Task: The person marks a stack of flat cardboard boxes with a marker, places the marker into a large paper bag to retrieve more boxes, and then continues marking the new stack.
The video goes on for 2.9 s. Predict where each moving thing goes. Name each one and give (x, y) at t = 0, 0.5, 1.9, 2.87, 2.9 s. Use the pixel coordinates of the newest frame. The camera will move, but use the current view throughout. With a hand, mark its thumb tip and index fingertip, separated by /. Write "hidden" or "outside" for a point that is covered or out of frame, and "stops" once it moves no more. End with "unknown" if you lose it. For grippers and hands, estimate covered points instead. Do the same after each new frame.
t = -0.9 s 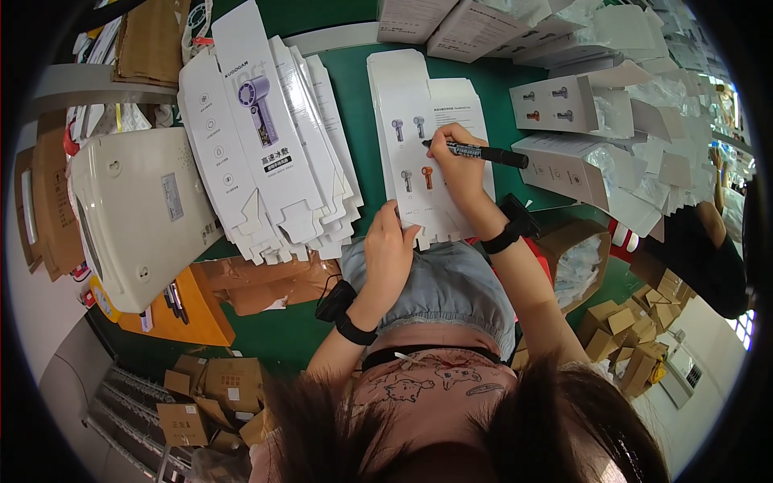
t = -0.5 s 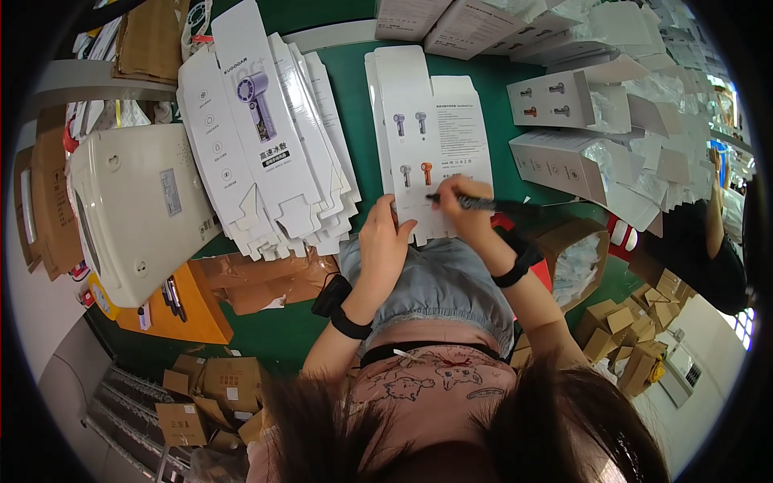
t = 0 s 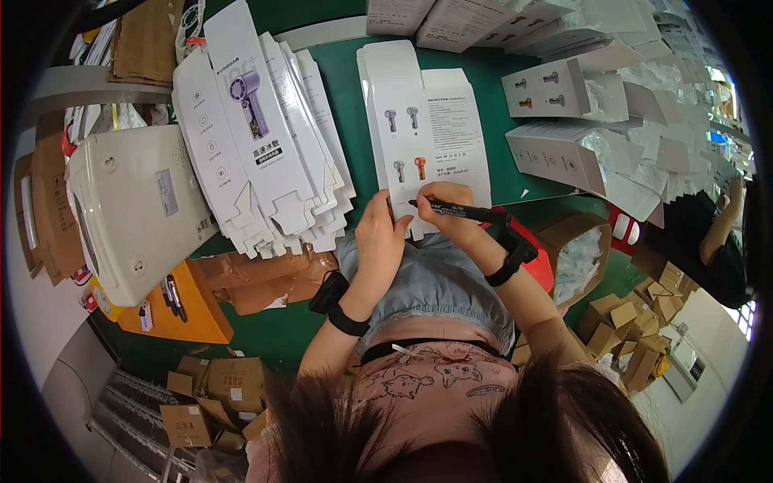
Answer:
black marker: (461, 211) (485, 193) (500, 167) (484, 189) (488, 186)
flat white printed fan box: (424, 139) (428, 134) (227, 152) stops
right hand: (419, 199)/(421, 198) (449, 185)/(447, 192) (447, 147)/(445, 152) (450, 175)/(445, 183) (463, 171)/(456, 177)

